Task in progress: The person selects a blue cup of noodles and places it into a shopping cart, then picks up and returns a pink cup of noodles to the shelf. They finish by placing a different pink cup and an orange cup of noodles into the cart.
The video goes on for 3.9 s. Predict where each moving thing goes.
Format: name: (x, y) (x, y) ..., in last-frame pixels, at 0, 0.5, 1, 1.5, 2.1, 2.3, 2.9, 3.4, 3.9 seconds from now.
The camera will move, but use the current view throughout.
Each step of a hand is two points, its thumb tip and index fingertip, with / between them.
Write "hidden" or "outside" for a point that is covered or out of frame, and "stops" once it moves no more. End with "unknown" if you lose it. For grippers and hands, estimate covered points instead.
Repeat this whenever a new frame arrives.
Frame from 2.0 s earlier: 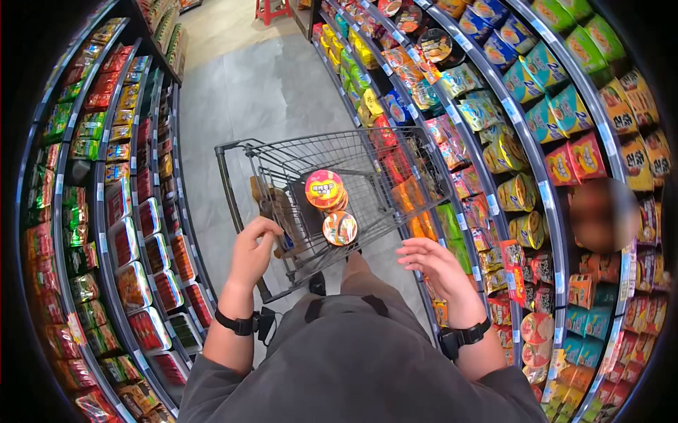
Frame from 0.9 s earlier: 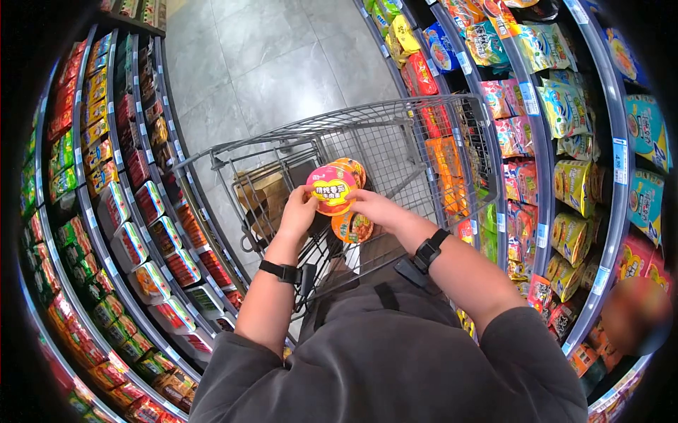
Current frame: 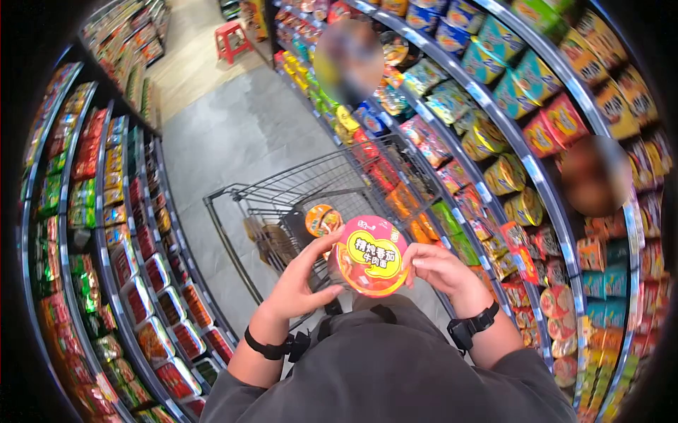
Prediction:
pink noodle cup with yellow label: (372, 257) (449, 284) (544, 287) (567, 275) (582, 207) (579, 186) (567, 182) (567, 180) (570, 175)
left hand: (342, 293)/(337, 234) (426, 324)/(432, 239) (528, 315)/(541, 247) (559, 300)/(567, 241) (571, 225)/(580, 182) (570, 202)/(571, 163) (563, 187)/(564, 163) (556, 179)/(559, 154) (555, 179)/(563, 159)
right hand: (417, 260)/(405, 266) (482, 314)/(468, 313) (553, 328)/(549, 299) (569, 318)/(569, 287) (587, 258)/(589, 225) (588, 237)/(588, 207) (580, 220)/(580, 198) (579, 212)/(580, 192) (578, 203)/(578, 187)

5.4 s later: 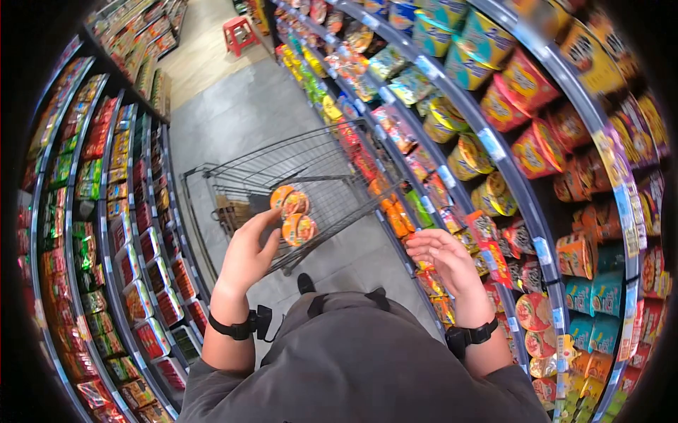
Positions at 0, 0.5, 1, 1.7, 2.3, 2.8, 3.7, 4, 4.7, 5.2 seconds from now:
orange noodle cup: (299, 229) (299, 229) (299, 229) (298, 229) (277, 217) (257, 208) (445, 281) (506, 300) (562, 248) (574, 209)
left hand: (278, 233)/(279, 211) (212, 238)/(213, 224) (257, 221)/(260, 217) (288, 236)/(289, 237) (259, 218)/(262, 215) (231, 232)/(228, 188) (423, 300)/(442, 243) (485, 314)/(507, 266) (528, 275)/(551, 219) (556, 229)/(563, 183)
right hand: (431, 249)/(418, 233) (300, 212)/(294, 208) (310, 190)/(304, 192) (303, 222)/(303, 227) (291, 213)/(300, 219) (285, 196)/(286, 202) (473, 300)/(453, 288) (521, 329)/(511, 308) (567, 312)/(566, 276) (576, 267)/(580, 236)

